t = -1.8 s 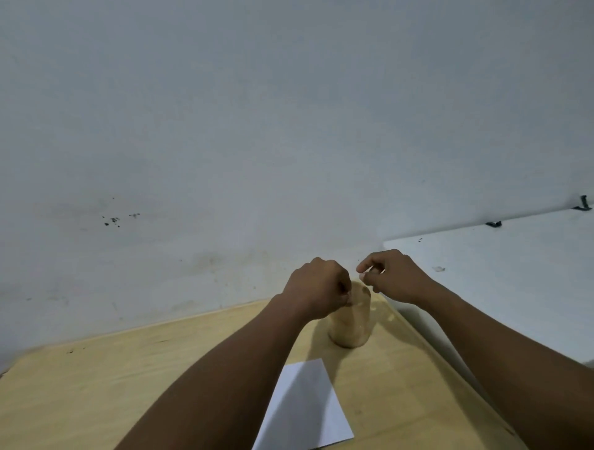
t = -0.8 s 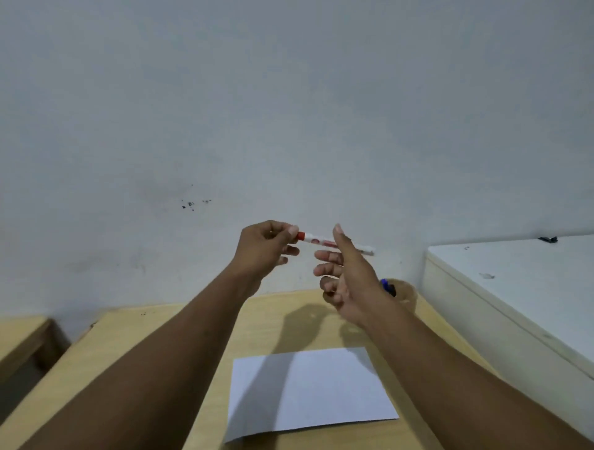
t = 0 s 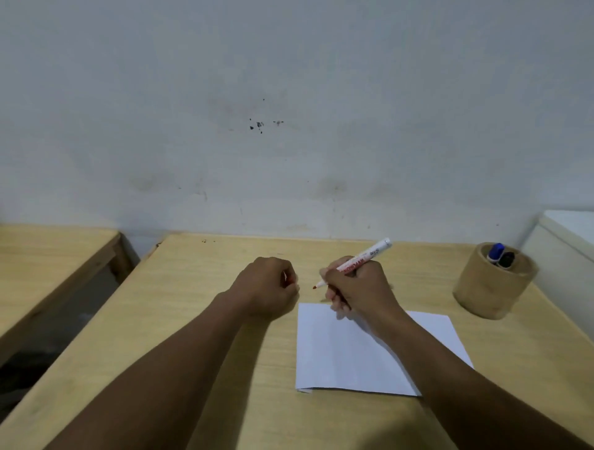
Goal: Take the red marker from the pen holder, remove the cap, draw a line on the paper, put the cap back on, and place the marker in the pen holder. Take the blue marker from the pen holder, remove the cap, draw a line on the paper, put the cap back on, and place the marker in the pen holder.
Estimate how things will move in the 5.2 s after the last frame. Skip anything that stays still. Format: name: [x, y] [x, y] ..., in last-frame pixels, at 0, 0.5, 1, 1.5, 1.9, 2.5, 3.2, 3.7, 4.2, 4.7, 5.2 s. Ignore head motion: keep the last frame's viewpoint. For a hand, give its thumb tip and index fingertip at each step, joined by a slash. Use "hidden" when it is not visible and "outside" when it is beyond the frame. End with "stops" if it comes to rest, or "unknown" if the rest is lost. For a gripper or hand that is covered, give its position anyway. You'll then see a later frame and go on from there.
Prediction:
red marker: [353, 264] [335, 288] [356, 272] [438, 222] [482, 213] [487, 232] [497, 258] stops
blue marker: [494, 255] [494, 255] [494, 255] [494, 255] [494, 255] [494, 255] [509, 248] [432, 187] [379, 243] [340, 290] [337, 294]
red marker cap: [285, 276] [289, 283] [289, 278] [369, 221] [424, 213] [479, 210] [499, 254] stops
blue marker cap: [496, 251] [496, 251] [496, 251] [496, 251] [496, 251] [496, 251] [514, 221] [410, 165] [278, 242] [275, 295] [275, 295]
left hand: [296, 286]/[293, 288] [284, 300]/[283, 278] [296, 284]/[294, 281] [363, 220]/[371, 224] [424, 208]/[423, 217] [487, 211]/[480, 212] [519, 225]/[512, 224] [412, 164]/[412, 168] [275, 238]/[277, 254] [279, 305]/[271, 291] [284, 306]/[281, 287]
right hand: [323, 271]/[328, 278] [304, 300]/[307, 302] [326, 273]/[327, 280] [410, 217]/[405, 223] [447, 200]/[437, 213] [539, 237]/[529, 238] [549, 244]/[534, 239] [456, 168]/[410, 196] [352, 232]/[353, 242] [312, 300]/[314, 302] [310, 308]/[314, 309]

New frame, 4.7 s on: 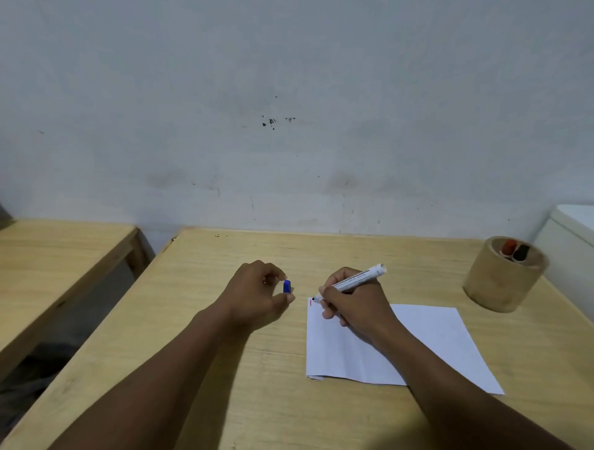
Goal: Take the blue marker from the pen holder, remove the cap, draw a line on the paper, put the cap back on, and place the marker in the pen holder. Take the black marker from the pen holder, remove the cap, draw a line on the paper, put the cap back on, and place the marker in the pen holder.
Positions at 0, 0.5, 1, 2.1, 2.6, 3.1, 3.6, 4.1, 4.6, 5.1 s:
blue marker: [351, 282] [348, 286] [399, 237] [478, 209] [515, 206] [518, 232] [522, 257] stops
black marker: [520, 255] [520, 255] [520, 255] [520, 255] [520, 255] [516, 250] [512, 204] [379, 230] [358, 276] [353, 285]
blue marker cap: [287, 287] [287, 286] [308, 237] [469, 174] [506, 163] [516, 210] [525, 254] stops
black marker cap: [521, 252] [521, 252] [521, 252] [521, 252] [521, 252] [516, 247] [480, 172] [327, 228] [288, 281] [289, 282]
left hand: [291, 296]/[283, 283] [296, 297]/[293, 279] [319, 239]/[317, 243] [482, 179]/[474, 184] [523, 168]/[511, 173] [528, 254]/[531, 246] [490, 156]/[474, 167] [321, 222]/[325, 234] [292, 289]/[295, 289] [298, 288]/[297, 287]
right hand: [324, 291]/[326, 293] [322, 299]/[325, 300] [364, 232]/[366, 237] [548, 205]/[547, 224] [556, 221]/[550, 233] [567, 237]/[557, 247] [512, 183]/[460, 211] [359, 219]/[357, 225] [329, 282]/[331, 286] [322, 299]/[328, 302]

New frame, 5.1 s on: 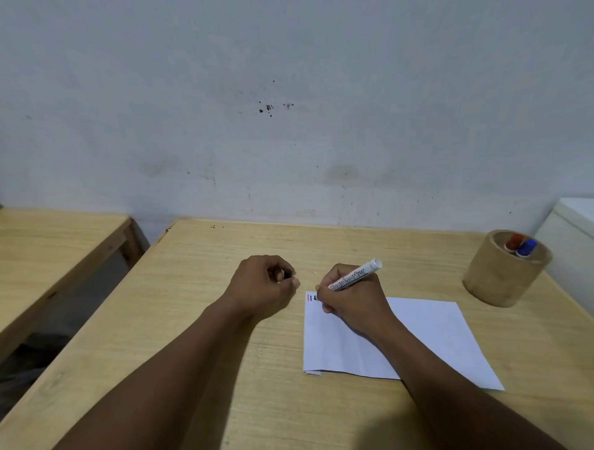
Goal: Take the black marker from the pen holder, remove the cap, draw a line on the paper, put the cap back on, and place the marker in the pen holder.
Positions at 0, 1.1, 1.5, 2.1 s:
black marker: [351, 278] [523, 196] [534, 177] [505, 241]
black marker cap: [286, 275] [461, 190] [491, 161] hidden
left hand: [295, 281]/[294, 280] [465, 185]/[458, 197] [499, 156]/[489, 167] [528, 225]/[497, 220]
right hand: [320, 293]/[326, 296] [488, 180]/[479, 190] [569, 175]/[565, 197] [556, 221]/[546, 226]

